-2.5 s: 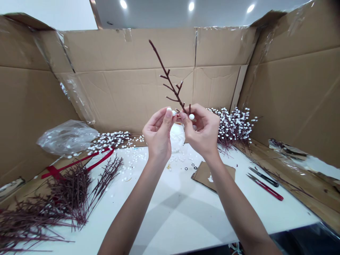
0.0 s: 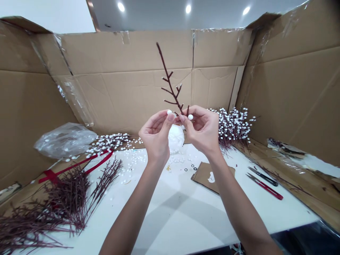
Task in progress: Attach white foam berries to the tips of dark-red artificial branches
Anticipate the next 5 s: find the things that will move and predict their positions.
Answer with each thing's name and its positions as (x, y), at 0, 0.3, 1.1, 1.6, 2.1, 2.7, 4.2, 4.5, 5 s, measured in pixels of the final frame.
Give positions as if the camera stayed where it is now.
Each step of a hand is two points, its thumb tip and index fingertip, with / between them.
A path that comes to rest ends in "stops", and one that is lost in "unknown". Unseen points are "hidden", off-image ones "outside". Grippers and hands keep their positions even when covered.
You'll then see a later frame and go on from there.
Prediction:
dark-red artificial branch: (177, 101) (174, 104) (176, 103) (174, 104) (174, 105) (174, 105) (174, 105) (171, 107) (172, 107)
left hand: (174, 115)/(168, 113) (175, 116)/(168, 113) (168, 111)/(171, 113) (172, 113)/(174, 115) (172, 117)/(173, 117) (173, 116)/(175, 117) (172, 115)/(172, 118) stops
right hand: (178, 116)/(181, 120) (178, 120)/(179, 122) (179, 118)/(182, 122) (180, 120)/(182, 125) (180, 123)/(182, 125) (179, 122)/(183, 124) (178, 120)/(180, 123) (178, 124)/(179, 125) (179, 124)/(181, 125)

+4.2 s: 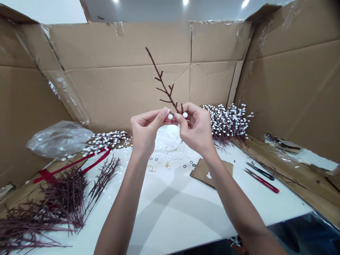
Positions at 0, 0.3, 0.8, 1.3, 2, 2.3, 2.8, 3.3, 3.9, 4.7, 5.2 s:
dark-red artificial branch: (172, 100) (169, 103) (169, 103) (171, 102) (173, 102) (172, 101) (173, 101) (171, 101) (170, 103) (187, 103) (175, 106)
white foam berry: (170, 116) (169, 117) (169, 118) (172, 118) (172, 117) (171, 117) (173, 116) (171, 117) (171, 119) (180, 101) hidden
left hand: (169, 111)/(170, 114) (168, 112)/(169, 112) (169, 114)/(168, 115) (171, 115)/(171, 117) (170, 113)/(171, 115) (171, 113)/(171, 115) (172, 112)/(172, 115) (172, 113)/(172, 113) (173, 114)/(173, 114) (186, 141)/(183, 131) (182, 133)/(181, 139)
right hand: (176, 117)/(179, 119) (176, 120)/(177, 121) (177, 120)/(179, 122) (177, 119)/(179, 120) (177, 117)/(180, 120) (177, 117)/(180, 120) (177, 115)/(180, 119) (178, 118)/(178, 120) (175, 118)/(177, 121) (184, 100)/(184, 105) (189, 101)/(187, 96)

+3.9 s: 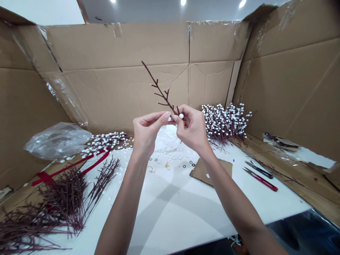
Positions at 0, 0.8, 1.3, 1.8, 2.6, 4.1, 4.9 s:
dark-red artificial branch: (168, 103) (185, 103) (173, 106) (188, 106) (196, 104) (186, 109) (183, 110)
white foam berry: (169, 119) (178, 101) hidden hidden hidden hidden hidden
left hand: (171, 115)/(171, 114) (185, 142)/(182, 131) (181, 133)/(180, 139) (188, 139)/(188, 146) (134, 161)/(131, 165) (131, 165)/(133, 164) (171, 104)/(172, 104)
right hand: (174, 118)/(175, 122) (182, 101)/(182, 105) (187, 101)/(186, 97) (190, 99)/(189, 103) (193, 102)/(197, 106) (182, 108)/(188, 114) (181, 112)/(184, 116)

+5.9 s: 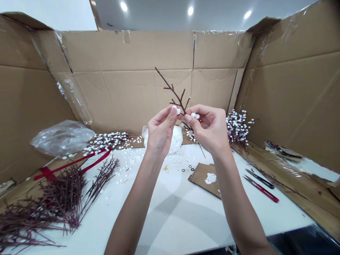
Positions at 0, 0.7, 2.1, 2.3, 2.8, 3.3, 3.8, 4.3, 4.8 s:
dark-red artificial branch: (185, 114) (185, 114) (208, 105) (212, 105) (213, 107) (185, 120) (188, 119) stops
left hand: (177, 109)/(177, 109) (180, 110)/(178, 107) (193, 140)/(194, 145) (194, 140)/(196, 146) (199, 146)/(198, 151) (173, 115)/(174, 110) (173, 114)/(174, 113) (176, 115)/(177, 113) (178, 115)/(179, 112)
right hand: (185, 118)/(185, 121) (182, 115)/(184, 119) (215, 96)/(213, 100) (216, 97)/(215, 103) (213, 97)/(213, 102) (179, 114)/(184, 121) (180, 115)/(186, 121) (184, 117)/(186, 122) (183, 116)/(187, 123)

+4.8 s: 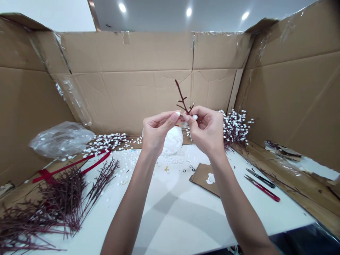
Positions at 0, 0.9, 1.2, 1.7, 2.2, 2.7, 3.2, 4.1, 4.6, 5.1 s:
dark-red artificial branch: (190, 120) (189, 119) (190, 118) (200, 115) (195, 116) (201, 117) (198, 117) (198, 117) (206, 113) (208, 112)
white foam berry: (178, 113) (179, 113) (179, 113) (194, 101) hidden hidden hidden hidden hidden hidden
left hand: (180, 115)/(181, 112) (181, 117)/(181, 114) (179, 115)/(181, 112) (197, 153)/(194, 155) (195, 149)/(192, 154) (194, 149)/(191, 155) (195, 151)/(193, 156) (152, 161)/(153, 162) (172, 162)/(172, 162) (172, 159)/(173, 162)
right hand: (185, 117)/(189, 123) (184, 115)/(186, 123) (183, 113)/(185, 120) (198, 102)/(196, 108) (209, 99)/(211, 93) (203, 100)/(203, 104) (195, 106)/(200, 113) (193, 107)/(197, 114) (201, 105)/(204, 112) (203, 102)/(204, 111)

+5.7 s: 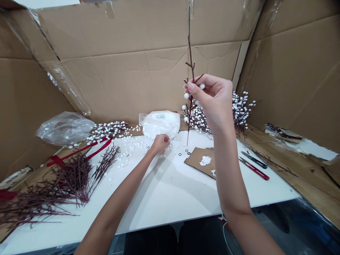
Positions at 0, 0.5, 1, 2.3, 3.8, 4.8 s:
dark-red artificial branch: (192, 94) (192, 95) (188, 99) (175, 107) (173, 108) (165, 109)
white foam berry: hidden hidden (169, 123) (158, 94) hidden (151, 94)
white foam berry: hidden hidden (169, 119) (154, 88) (153, 91) hidden
left hand: (168, 143)/(170, 143) (172, 143)/(171, 146) (170, 121)/(171, 120) (154, 89)/(156, 90) (157, 91)/(156, 92) (147, 91)/(147, 93)
right hand: (185, 83)/(189, 93) (185, 83)/(189, 93) (181, 88)/(187, 98) (168, 100)/(171, 107) (167, 101)/(163, 105) (157, 99)/(160, 102)

